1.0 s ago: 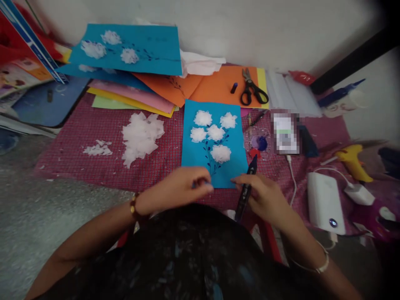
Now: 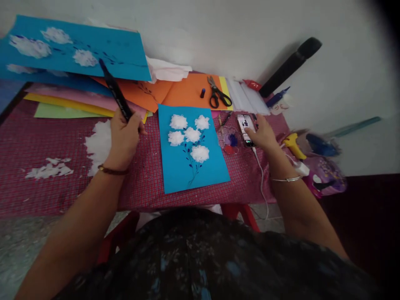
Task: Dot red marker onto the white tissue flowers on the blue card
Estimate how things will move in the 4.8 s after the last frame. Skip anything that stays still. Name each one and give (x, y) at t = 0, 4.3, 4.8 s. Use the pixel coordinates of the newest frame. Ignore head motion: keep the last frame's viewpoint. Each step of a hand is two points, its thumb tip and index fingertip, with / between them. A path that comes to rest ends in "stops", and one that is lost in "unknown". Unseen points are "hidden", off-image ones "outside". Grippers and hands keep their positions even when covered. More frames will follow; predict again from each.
black marker pen: (117, 93) (129, 92) (130, 92)
right hand: (246, 129)/(256, 114) (239, 127)/(254, 117) (240, 121)/(258, 119)

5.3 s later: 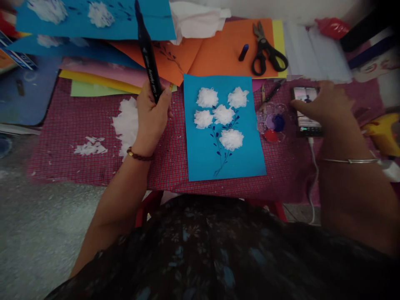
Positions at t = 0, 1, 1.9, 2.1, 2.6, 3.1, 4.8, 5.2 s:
black marker pen: (148, 55) (298, 138) (313, 111) (316, 106) (320, 119) (342, 111) (367, 119) outside
smartphone: (308, 111) (308, 111) (308, 111) (308, 111) (302, 111) (309, 106) (343, 111) (348, 112)
left hand: (172, 85)/(165, 94) (243, 196)/(243, 192) (223, 178)/(220, 178) (218, 176)/(217, 180) (218, 172)/(215, 180) (217, 172)/(215, 179) (218, 172)/(215, 180) (220, 173)/(216, 179)
right hand: (294, 98)/(322, 87) (270, 145)/(273, 131) unknown

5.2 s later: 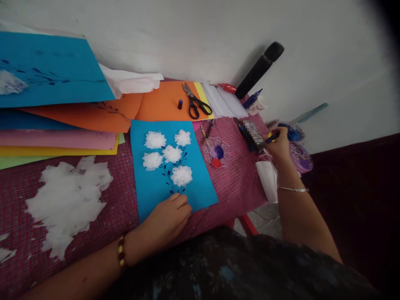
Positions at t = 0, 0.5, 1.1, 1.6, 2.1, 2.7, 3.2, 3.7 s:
black marker pen: (274, 136) (261, 133) (260, 126) (286, 145) (267, 139) (271, 140) (266, 141) (275, 138)
smartphone: (254, 135) (250, 131) (253, 128) (257, 134) (257, 132) (257, 132) (258, 131) (262, 127)
left hand: (189, 212)/(186, 219) (188, 211)/(187, 218) (188, 212)/(186, 219) (188, 211)/(188, 218) (187, 210)/(189, 217) (186, 209)/(189, 219) (185, 211)/(189, 218) (246, 152)/(248, 144)
right hand: (262, 137)/(271, 131) (245, 141)/(253, 133) (250, 132)/(258, 124) (278, 142)/(280, 139) (262, 139)/(264, 131) (261, 138)/(270, 135) (254, 143)/(265, 137) (263, 137)/(272, 136)

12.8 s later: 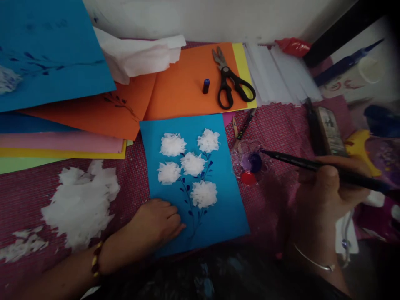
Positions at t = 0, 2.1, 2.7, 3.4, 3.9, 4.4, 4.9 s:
black marker pen: (325, 170) hidden hidden (136, 286) (146, 233) (86, 274) outside
small bunch of white tissue scraps: (24, 245) (24, 245) (32, 240) (28, 243) (18, 242) (8, 279) outside
left hand: (185, 221)/(172, 229) (26, 266)/(5, 259) (30, 241)/(39, 237) (36, 247)/(53, 240) (29, 242)/(21, 247) (4, 273)/(16, 265) outside

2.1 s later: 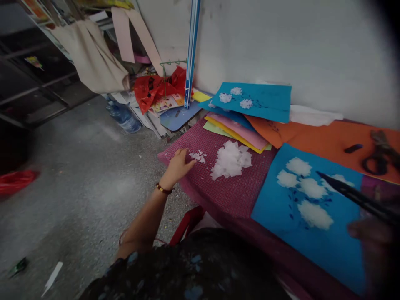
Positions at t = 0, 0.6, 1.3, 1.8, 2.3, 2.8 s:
black marker pen: hidden hidden (296, 194) (291, 185) (258, 175) (221, 173)
small bunch of white tissue scraps: (198, 156) (200, 155) (200, 155) (195, 152) (209, 158) (200, 159)
left hand: (194, 162)/(192, 154) (198, 155)/(200, 156) (199, 158)/(201, 161) (194, 155)/(194, 154) (212, 155)/(207, 157) (202, 159)/(200, 159)

